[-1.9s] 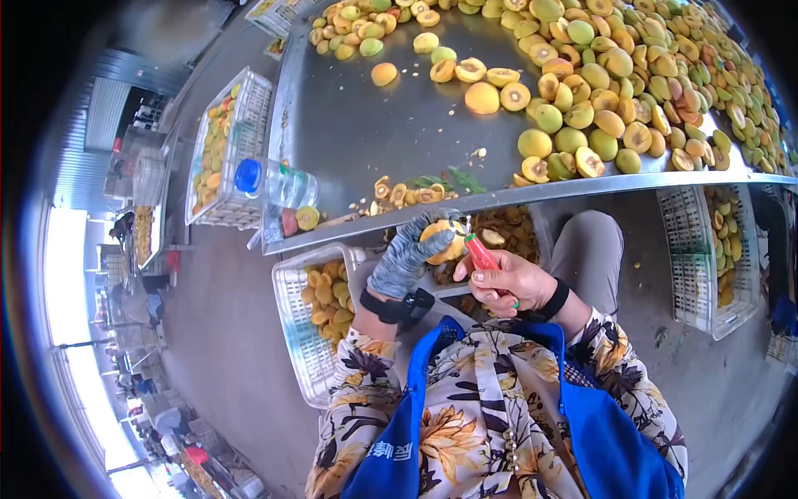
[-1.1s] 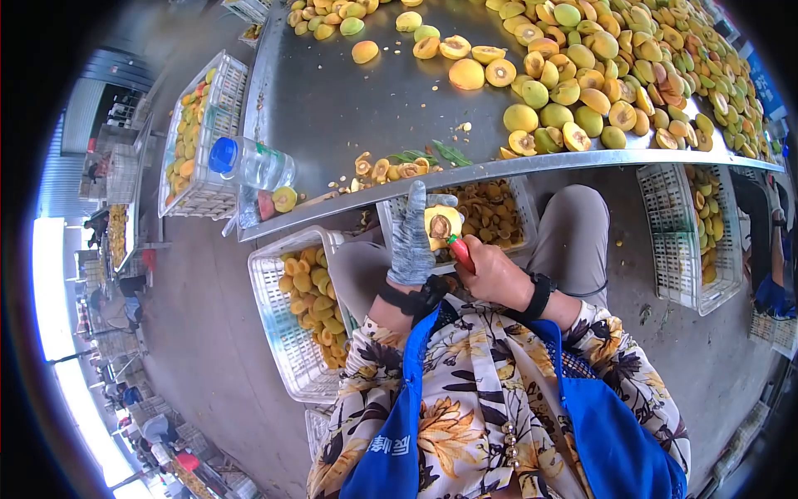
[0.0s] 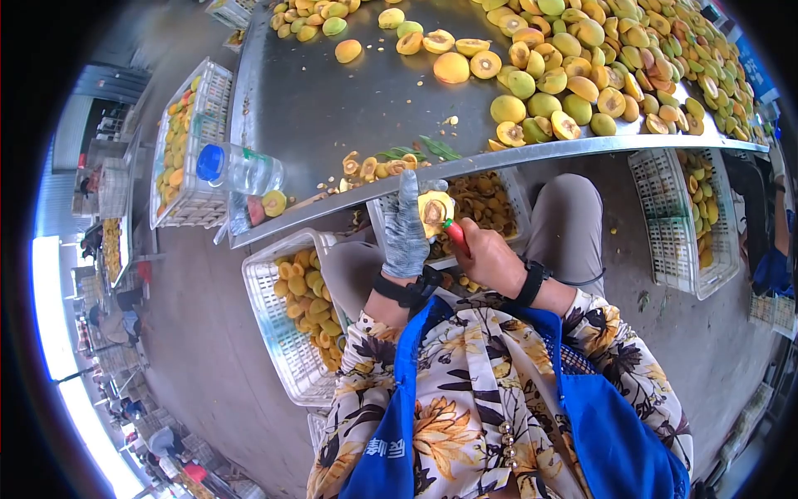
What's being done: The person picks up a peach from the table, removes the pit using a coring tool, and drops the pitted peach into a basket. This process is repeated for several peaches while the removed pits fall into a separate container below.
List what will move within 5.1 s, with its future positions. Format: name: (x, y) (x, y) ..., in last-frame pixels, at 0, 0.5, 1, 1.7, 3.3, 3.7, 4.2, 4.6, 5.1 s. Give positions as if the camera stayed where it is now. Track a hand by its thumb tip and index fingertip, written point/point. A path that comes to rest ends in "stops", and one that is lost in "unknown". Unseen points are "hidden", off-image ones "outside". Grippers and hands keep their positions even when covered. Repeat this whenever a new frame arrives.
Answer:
red-handled coring tool: (454, 232) (449, 244) (444, 244) (444, 238) (455, 237) (466, 224) (536, 217) (516, 185) (559, 176)
yellow peach half: (435, 212) (430, 224) (428, 217) (402, 208) (388, 208) hidden hidden hidden hidden
yellow peach half: (510, 133) (510, 133) (510, 133) (510, 133) (510, 133) (510, 133) (510, 133) (510, 133) (517, 118)
yellow-green peach half: (507, 110) (507, 110) (507, 110) (507, 110) (507, 110) (507, 110) (519, 85) stops
left hand: (403, 179)/(432, 183) (434, 177)/(443, 187) (410, 187)/(424, 196) (368, 180)/(395, 185) (337, 204)/(373, 196) (304, 223)/(298, 214) (522, 118)/(510, 92) (498, 107)/(489, 81) (532, 133)/(510, 92)
right hand: (456, 247)/(463, 237) (456, 263)/(457, 251) (449, 265)/(448, 262) (449, 271)/(436, 270) (460, 246)/(461, 236) (467, 248)/(471, 218) (527, 237)/(538, 204) (507, 205)/(515, 177) (539, 191)/(557, 164)

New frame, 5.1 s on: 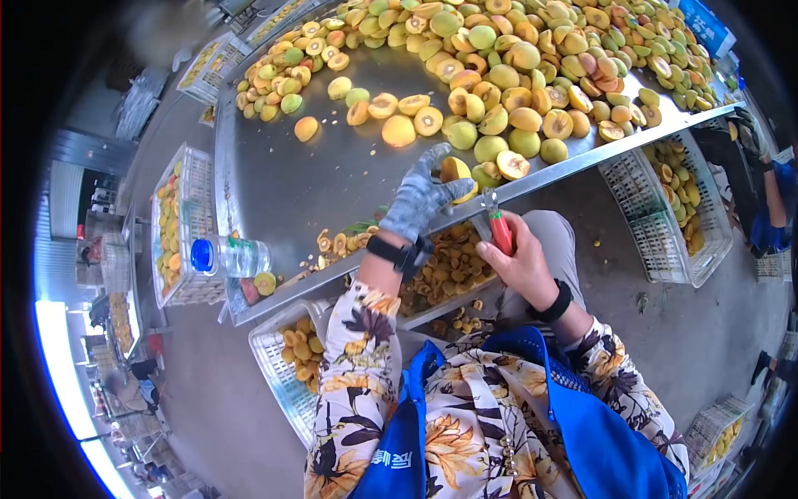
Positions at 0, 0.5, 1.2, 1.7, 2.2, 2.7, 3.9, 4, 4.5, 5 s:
red-handled coring tool: (499, 228) (427, 262) (420, 300) (411, 312) (393, 315) (407, 290) (421, 306) (433, 294) (482, 255) (502, 227)
yellow peach half: (456, 176) (403, 271) (398, 275) (392, 290) (391, 283) (369, 283) (332, 300) (301, 335) hidden hidden
small yellow peach half: (458, 195) (458, 195) (458, 195) (458, 195) (458, 195) (458, 195) (458, 195) (458, 195) (458, 195) (442, 185)
left hand: (469, 190)/(445, 153) (373, 260)/(411, 269) (371, 271)/(377, 259) (374, 271)/(379, 266) (363, 266)/(379, 260) (326, 271)/(355, 263) (294, 305)/(302, 289) (277, 334)/(281, 317) (470, 193)/(446, 179) (455, 195)/(441, 167)
right hand: (479, 249)/(496, 215) (407, 288)/(406, 269) (419, 314)/(427, 301) (420, 326)/(415, 307) (398, 342)/(389, 338) (407, 306)/(411, 288) (431, 318)/(430, 303) (441, 308)/(439, 293) (473, 275)/(476, 255) (487, 243)/(498, 216)

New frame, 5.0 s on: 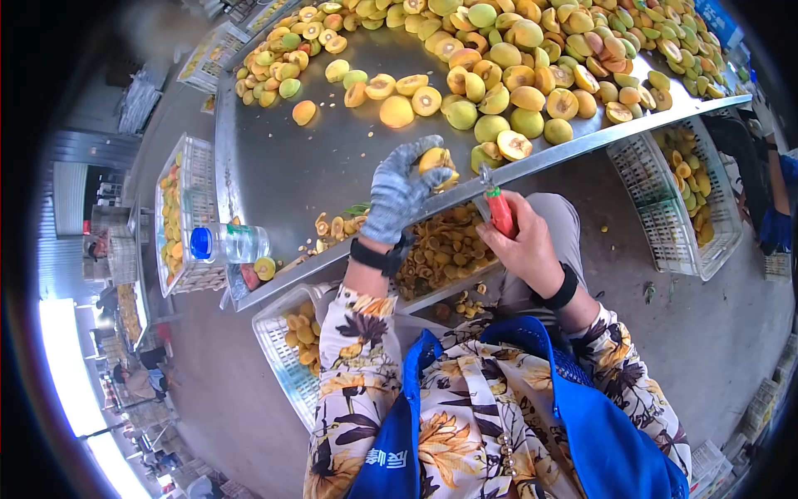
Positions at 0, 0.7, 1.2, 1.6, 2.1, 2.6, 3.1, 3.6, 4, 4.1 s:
red-handled coring tool: (499, 210) (431, 248) (420, 283) (414, 286) (416, 298) (415, 298) (435, 247) (430, 266) (470, 257) (470, 249)
small yellow peach half: (436, 166) (392, 252) (384, 271) (383, 272) (387, 279) (390, 279) (353, 266) hidden hidden hidden
left hand: (450, 176)/(435, 147) (376, 245)/(376, 222) (367, 250)/(376, 244) (350, 252)/(380, 245) (351, 249)/(388, 262) (371, 239)/(402, 269) (342, 249)/(346, 237) (289, 274)/(278, 265) (414, 128)/(405, 101) (410, 132)/(398, 108)
right hand: (482, 227)/(495, 199) (419, 271)/(429, 244) (421, 297)/(428, 280) (417, 300)/(427, 287) (429, 311)/(430, 297) (423, 322)/(421, 316) (433, 268)/(440, 259) (431, 284)/(434, 263) (464, 274)/(465, 249) (466, 269)/(465, 241)

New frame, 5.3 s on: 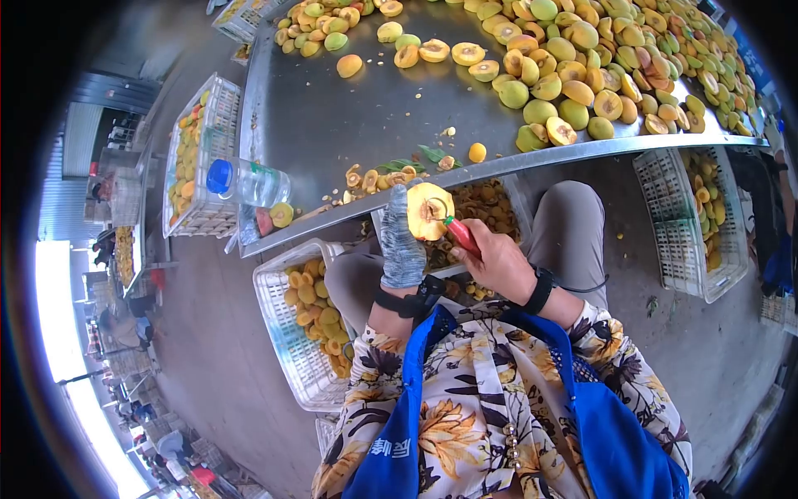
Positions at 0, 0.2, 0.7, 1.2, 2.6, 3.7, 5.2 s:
red-handled coring tool: (460, 233) (461, 237) (461, 254) (465, 235) (453, 243) (428, 251) (560, 200)
large orange-yellow peach half: (429, 211) (438, 211) (440, 233) (447, 210) (440, 213) (427, 215) hidden
green-skinned peach half: (531, 137) (531, 137) (531, 137) (531, 137) (531, 137) (531, 137) (490, 137)
left hand: (396, 192)/(418, 185) (405, 197)/(420, 186) (446, 213)/(453, 204) (417, 193)/(430, 184) (434, 194)/(433, 186) (399, 188)/(427, 187) (489, 141)/(494, 124)
right hand: (458, 251)/(466, 226) (462, 255)/(469, 234) (468, 271)/(472, 255) (467, 253)/(473, 235) (457, 271)/(456, 261) (429, 283)/(424, 276) (549, 219)/(556, 200)

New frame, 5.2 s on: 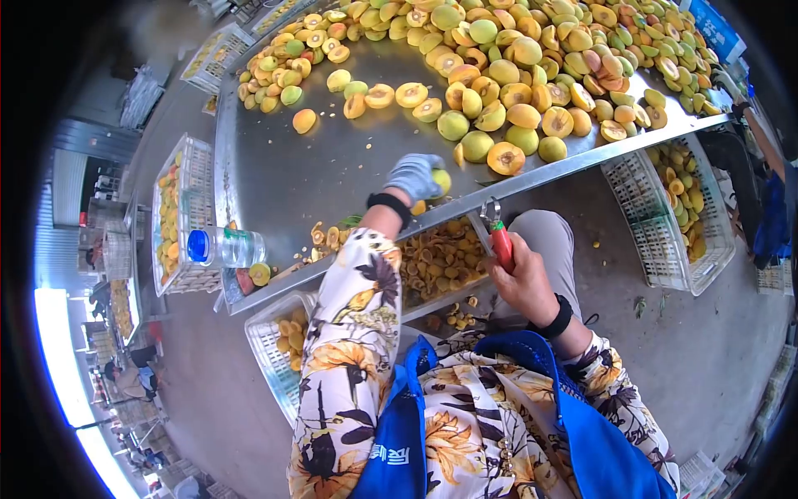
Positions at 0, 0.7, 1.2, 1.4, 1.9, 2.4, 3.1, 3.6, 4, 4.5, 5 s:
red-handled coring tool: (501, 242) (506, 235) (433, 238) (402, 262) (405, 290) (402, 305) (411, 275) (410, 307) (421, 300) (439, 290) (403, 267)
green-skinned peach half: (438, 181) (425, 181) (402, 253) (381, 267) (381, 275) (381, 283) (347, 281) hidden hidden hidden hidden
orange peach half with reddish center: (505, 158) (505, 158) (505, 158) (505, 158) (505, 158) (505, 158) (505, 158) (505, 158) (464, 167) (397, 184) (380, 286)
left hand: (436, 185)/(439, 167) (437, 193)/(424, 175) (354, 242)/(388, 232) (348, 253)/(373, 244) (355, 260)/(370, 246) (363, 260)/(380, 263) (310, 266)/(342, 257) (315, 251)/(306, 230) (524, 167)/(523, 140) (391, 169)/(391, 159) (351, 263)/(376, 255)
right hand: (491, 263)/(498, 242) (491, 250)/(499, 227) (407, 264)/(410, 248) (394, 273)/(405, 252) (408, 305)/(413, 286) (411, 323)/(413, 308) (417, 294)/(410, 283) (430, 311)/(423, 305) (443, 308)/(439, 301) (439, 306)/(437, 281) (388, 288)/(398, 257)

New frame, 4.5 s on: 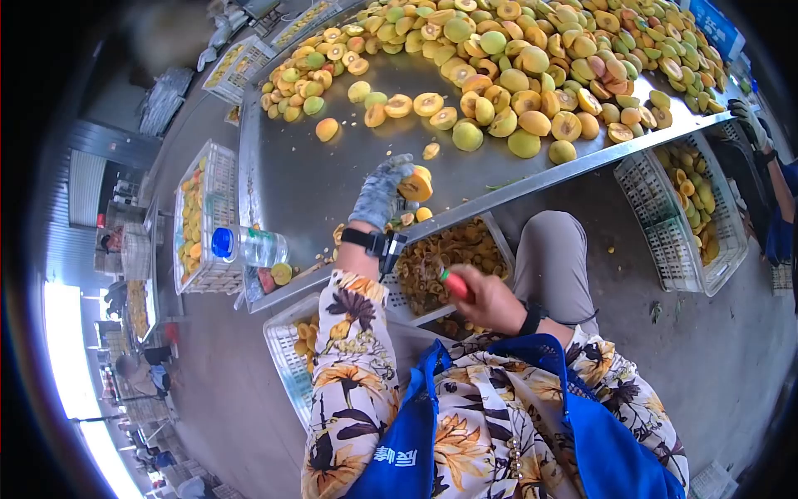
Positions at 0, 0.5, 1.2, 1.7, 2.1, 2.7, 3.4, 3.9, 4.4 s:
red-handled coring tool: (455, 283) (421, 259) (424, 307) (423, 298) (424, 308) (411, 270) (408, 296) (420, 306) (411, 308)
orange peach half with reddish center: (415, 183) (398, 279) (398, 287) (402, 276) (399, 290) (399, 290) (380, 278) (397, 289) (391, 290)
left hand: (410, 169)/(410, 161) (371, 256)/(395, 250) (379, 272)/(381, 262) (377, 266)/(382, 252) (385, 265)/(395, 260) (369, 244)/(400, 237) (352, 266)/(371, 254) (376, 263)/(386, 256) (376, 266)/(383, 263)
right hand: (455, 299)/(453, 275) (406, 279)/(416, 251) (431, 322)/(433, 306) (428, 312)/(431, 298) (433, 322)/(434, 308) (399, 297)/(407, 270) (407, 308)/(413, 294) (431, 317)/(429, 301) (418, 332)/(413, 326)

